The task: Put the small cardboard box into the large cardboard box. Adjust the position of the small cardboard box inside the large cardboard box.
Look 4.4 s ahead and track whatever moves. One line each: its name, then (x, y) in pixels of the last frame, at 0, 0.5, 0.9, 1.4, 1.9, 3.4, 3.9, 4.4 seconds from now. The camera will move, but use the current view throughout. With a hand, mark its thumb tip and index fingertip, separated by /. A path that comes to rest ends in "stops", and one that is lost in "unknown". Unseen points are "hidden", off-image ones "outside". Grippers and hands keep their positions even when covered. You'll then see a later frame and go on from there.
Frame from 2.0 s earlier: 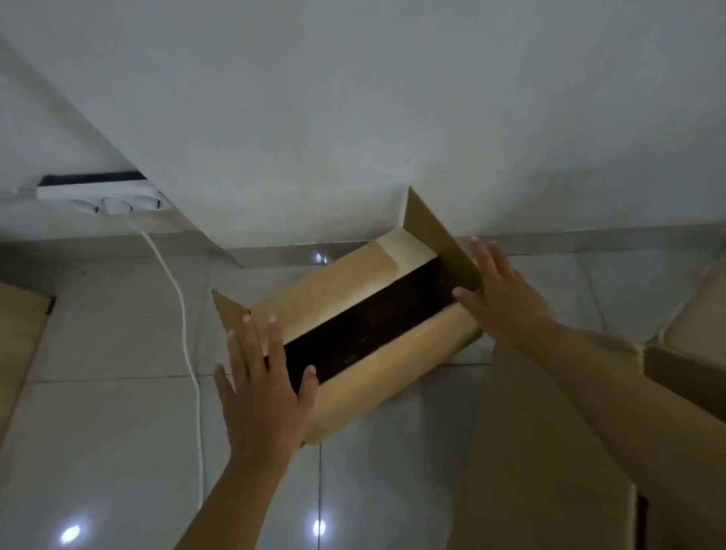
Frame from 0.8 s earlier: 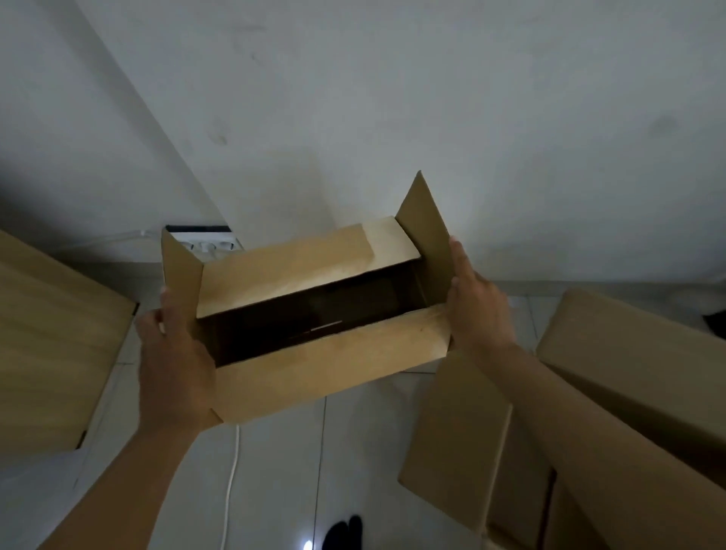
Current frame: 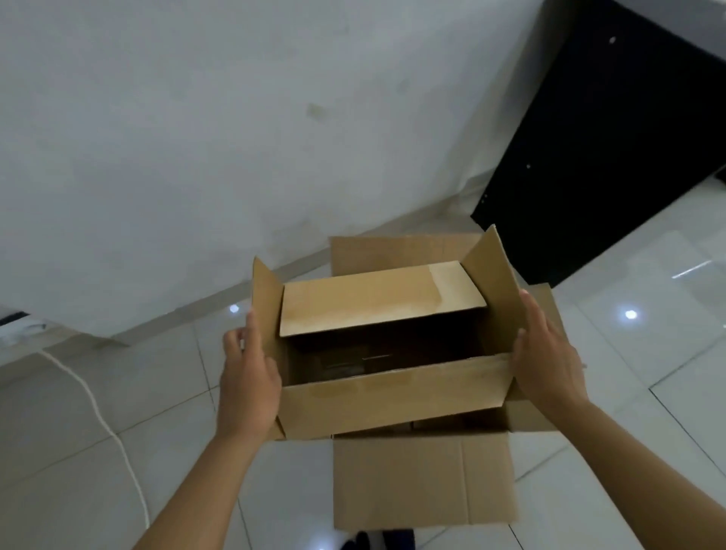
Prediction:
small cardboard box: (388, 349) (442, 365) (433, 381) (425, 387) (425, 400) (418, 397) stops
left hand: (262, 352)/(246, 304) (343, 361)/(335, 322) (361, 380)/(354, 348) (366, 381)/(356, 354) (379, 379)/(358, 355) (398, 343)/(404, 334) (398, 318)/(397, 300) (414, 349)/(407, 321)
right hand: (519, 330)/(527, 287) (547, 370)/(556, 332) (514, 385)/(516, 357) (494, 394)/(501, 373) (489, 394)/(498, 371) (461, 421)/(450, 407) (466, 422)/(456, 407) (464, 421)/(460, 404)

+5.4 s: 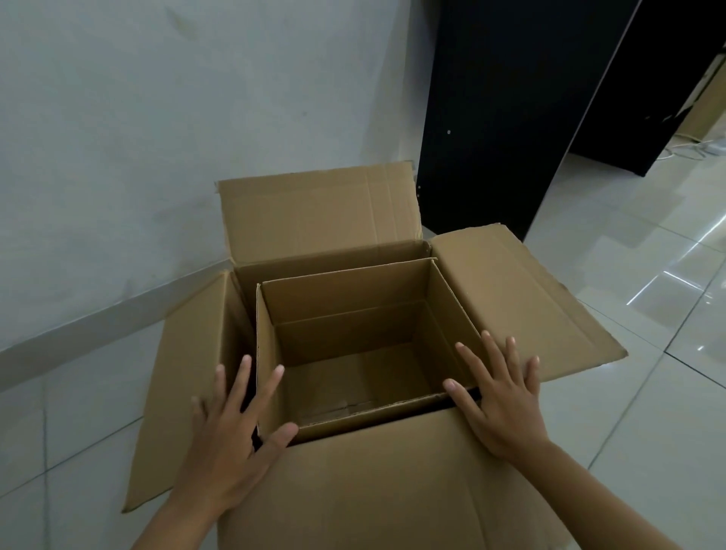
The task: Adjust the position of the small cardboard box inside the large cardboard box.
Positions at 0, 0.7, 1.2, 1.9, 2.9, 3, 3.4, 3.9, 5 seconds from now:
small cardboard box: (357, 352) (369, 328) (371, 287) (371, 231) (384, 220) (387, 214) (411, 200) (405, 201) (399, 213)
large cardboard box: (349, 354) (359, 334) (362, 296) (363, 242) (374, 229) (377, 224) (401, 209) (396, 212) (385, 221)
left hand: (292, 426)/(272, 358) (292, 352)/(262, 335) (336, 307)/(294, 307) (350, 237)/(315, 255) (352, 238)/(307, 240) (358, 232)/(314, 236) (389, 208)/(341, 218) (381, 208)/(342, 207) (307, 178)/(284, 187)
right hand: (454, 383)/(456, 339) (490, 298)/(515, 282) (468, 260)/(476, 248) (450, 208)/(452, 199) (464, 203)/(501, 174) (471, 200)/(503, 166) (487, 192)/(514, 163) (453, 188)/(458, 178) (452, 188)/(457, 173)

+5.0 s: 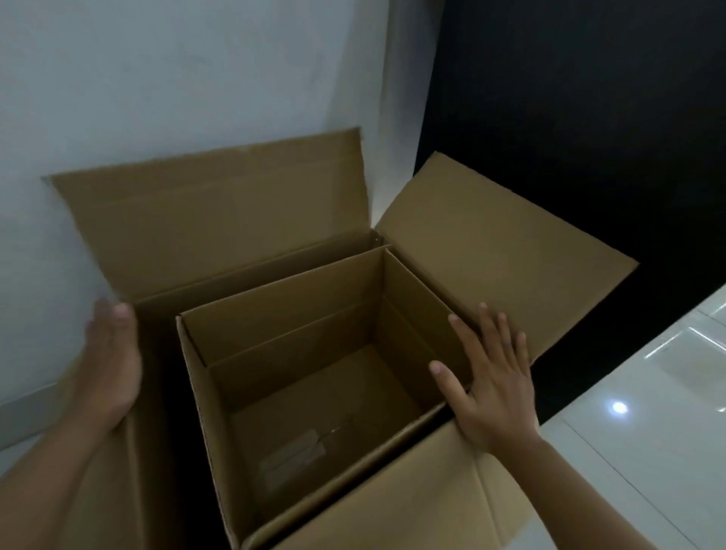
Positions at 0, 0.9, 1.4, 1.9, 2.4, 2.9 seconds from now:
small cardboard box: (323, 386) (356, 336) (370, 339) (376, 312) stops
large cardboard box: (301, 388) (341, 347) (355, 348) (360, 322) (355, 328) (355, 328)
left hand: (124, 304)/(111, 298) (234, 315)/(190, 306) (272, 410)/(215, 385) (282, 374)/(227, 353) (251, 422)/(191, 393) (137, 498)/(92, 505)
right hand: (437, 361)/(454, 308) (474, 311)/(466, 275) (421, 395)/(429, 324) (420, 358)/(419, 297) (450, 385)/(452, 314) (480, 502)/(502, 398)

